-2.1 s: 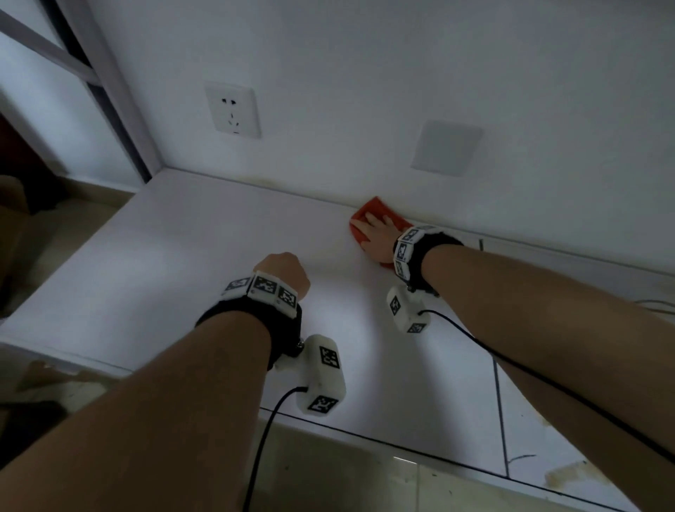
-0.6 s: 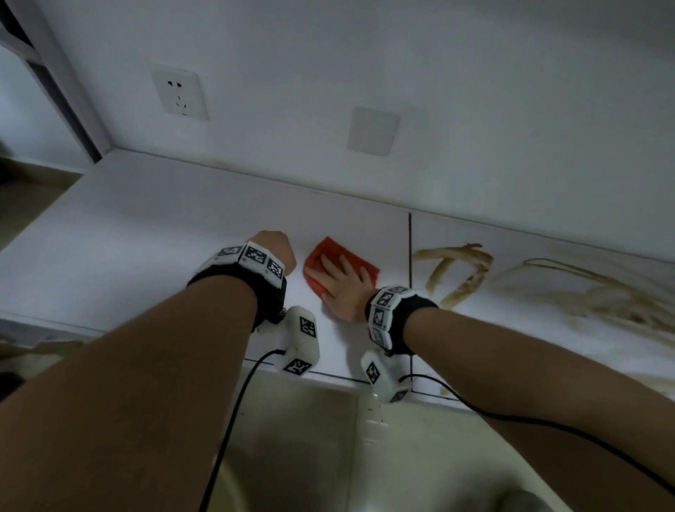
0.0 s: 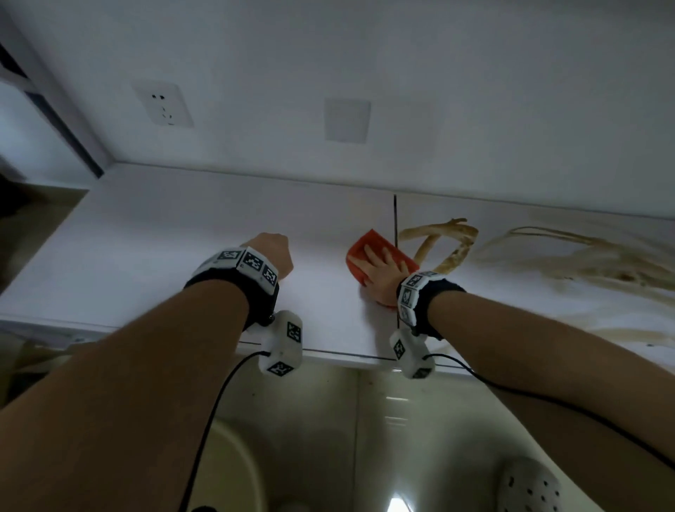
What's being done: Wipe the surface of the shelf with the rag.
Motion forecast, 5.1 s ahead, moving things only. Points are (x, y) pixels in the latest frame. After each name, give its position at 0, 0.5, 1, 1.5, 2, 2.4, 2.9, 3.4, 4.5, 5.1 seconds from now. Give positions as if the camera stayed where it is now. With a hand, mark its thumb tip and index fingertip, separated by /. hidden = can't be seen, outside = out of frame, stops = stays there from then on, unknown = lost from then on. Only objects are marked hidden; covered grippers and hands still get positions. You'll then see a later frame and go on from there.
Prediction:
red rag: (379, 258) (338, 307) (381, 354) (358, 350) (201, 327) (139, 316) (255, 329) (398, 341) outside (517, 333)
left hand: (275, 258)/(279, 250) (296, 285)/(301, 271) (266, 331)/(271, 315) (220, 337)/(229, 319) (86, 348)/(95, 336) (86, 343)/(94, 331) (141, 321)/(151, 305) (259, 318)/(274, 288) outside (505, 296)/(524, 313)
right hand: (364, 284)/(350, 256) (335, 342)/(303, 322) (373, 373)/(378, 349) (350, 367)/(355, 342) (199, 348)/(204, 327) (133, 340)/(143, 310) (256, 354)/(251, 331) (405, 335)/(372, 311) outside (509, 348)/(504, 306)

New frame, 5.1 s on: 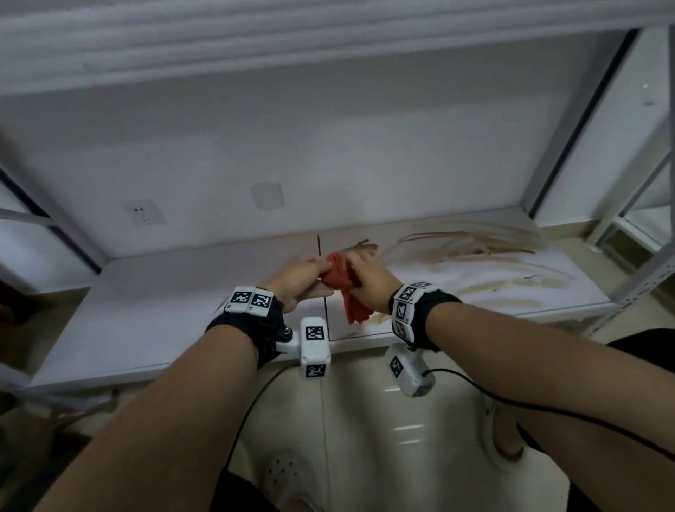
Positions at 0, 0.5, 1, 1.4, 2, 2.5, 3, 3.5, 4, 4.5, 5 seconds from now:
red rag: (345, 283) (353, 318) (336, 333) (345, 325) (353, 321) (331, 321) (326, 329) (347, 336) (374, 316) (355, 318) (337, 327)
left hand: (331, 265)/(335, 269) (282, 333)/(292, 319) (288, 335)/(295, 330) (291, 334)/(294, 340) stops
right hand: (347, 292)/(343, 273) (371, 328)/(347, 313) (357, 344)/(331, 328) (373, 337)/(341, 323) (379, 331)/(347, 317) (355, 329)/(327, 314) (352, 336)/(323, 324) (375, 343)/(343, 330) (401, 327)/(372, 310) (383, 326)/(349, 312) (364, 332)/(333, 322)

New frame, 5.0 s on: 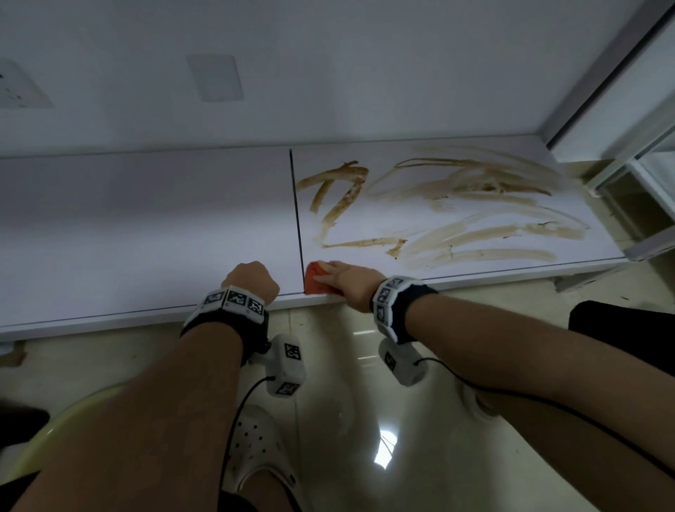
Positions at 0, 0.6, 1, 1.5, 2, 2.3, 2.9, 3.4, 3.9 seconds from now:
red rag: (317, 278) (335, 277) (382, 261) (320, 261) (286, 283) (318, 242) (306, 241) (310, 268) (294, 245)
left hand: (263, 284)/(262, 293) (261, 284)/(261, 292) (262, 285)/(265, 291) (262, 284)/(262, 292) (261, 284)/(260, 291) (257, 286)/(262, 276) (255, 286)/(260, 273) (250, 271)/(252, 280) (256, 274)/(254, 257)
right hand: (352, 286)/(312, 272) (372, 290)/(332, 270) (415, 279)/(380, 254) (352, 276)/(315, 255) (321, 295)/(284, 276) (345, 263)/(314, 238) (333, 259)/(303, 235) (335, 290)/(304, 270) (313, 268)/(288, 244)

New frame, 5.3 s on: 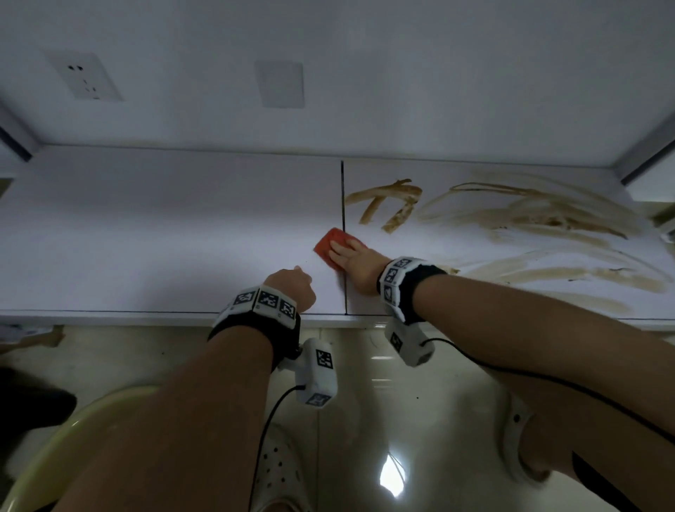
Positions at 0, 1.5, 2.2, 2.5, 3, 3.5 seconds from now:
red rag: (335, 248) (343, 262) (357, 268) (330, 232) (363, 239) (359, 211)
left hand: (300, 288)/(304, 273) (305, 275)/(305, 270) (375, 271)/(360, 252) (339, 235)/(337, 229) (372, 244)/(370, 233) (367, 208)/(362, 189)
right hand: (354, 275)/(329, 247) (347, 272)/(340, 251) (397, 228)/(384, 210) (412, 227)/(398, 211) (411, 212)/(408, 201) (426, 204)/(420, 199)

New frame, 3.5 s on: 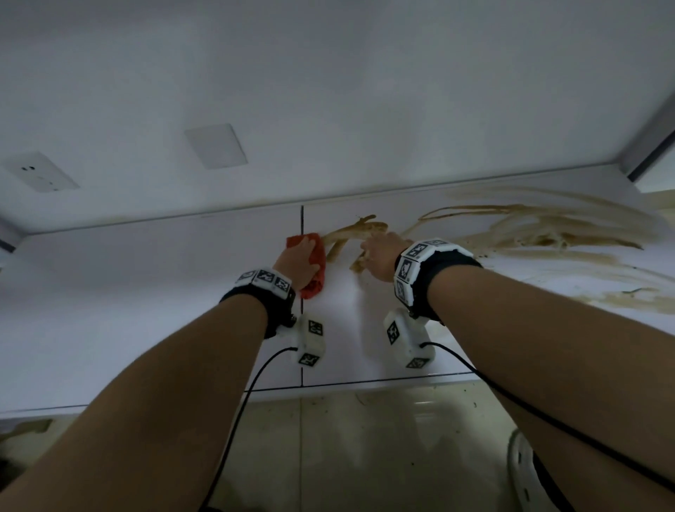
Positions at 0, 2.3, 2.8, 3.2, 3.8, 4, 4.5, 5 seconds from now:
red rag: (309, 264) (363, 272) (314, 262) (352, 291) (330, 240) (327, 274) (347, 263) (332, 301)
left hand: (315, 260)/(312, 238) (364, 278)/(377, 252) (316, 261)/(319, 239) (345, 294)/(372, 287) (328, 247)/(337, 224) (324, 275)/(342, 256) (348, 267)/(360, 244) (299, 272)/(306, 263)
right hand: (374, 251)/(372, 243) (399, 261)/(398, 249) (400, 254)/(397, 242) unknown

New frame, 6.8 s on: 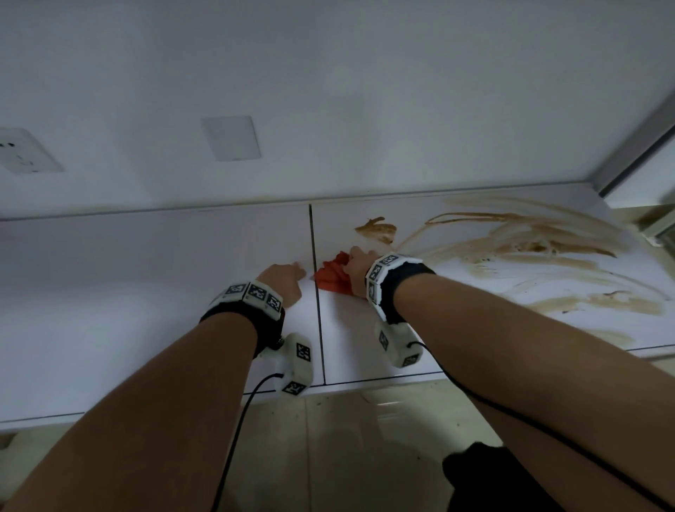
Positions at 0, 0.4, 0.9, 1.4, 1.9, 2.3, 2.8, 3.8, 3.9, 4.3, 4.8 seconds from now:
red rag: (335, 274) (335, 275) (335, 280) (366, 265) (363, 248) (339, 266) (366, 263) (334, 242) (341, 232) (345, 264) (385, 238)
left hand: (290, 283)/(294, 259) (291, 281)/(299, 260) (293, 269)/(296, 268) (300, 258)/(302, 259) stops
right hand: (351, 289)/(345, 264) (346, 296)/(341, 265) (357, 297)/(324, 279) (384, 278)/(351, 260) (372, 260)/(352, 239) (350, 278)/(320, 263) (369, 270)/(345, 260) (338, 251)/(316, 235) (347, 243)/(328, 225) (360, 276)/(327, 264) (394, 251)/(370, 237)

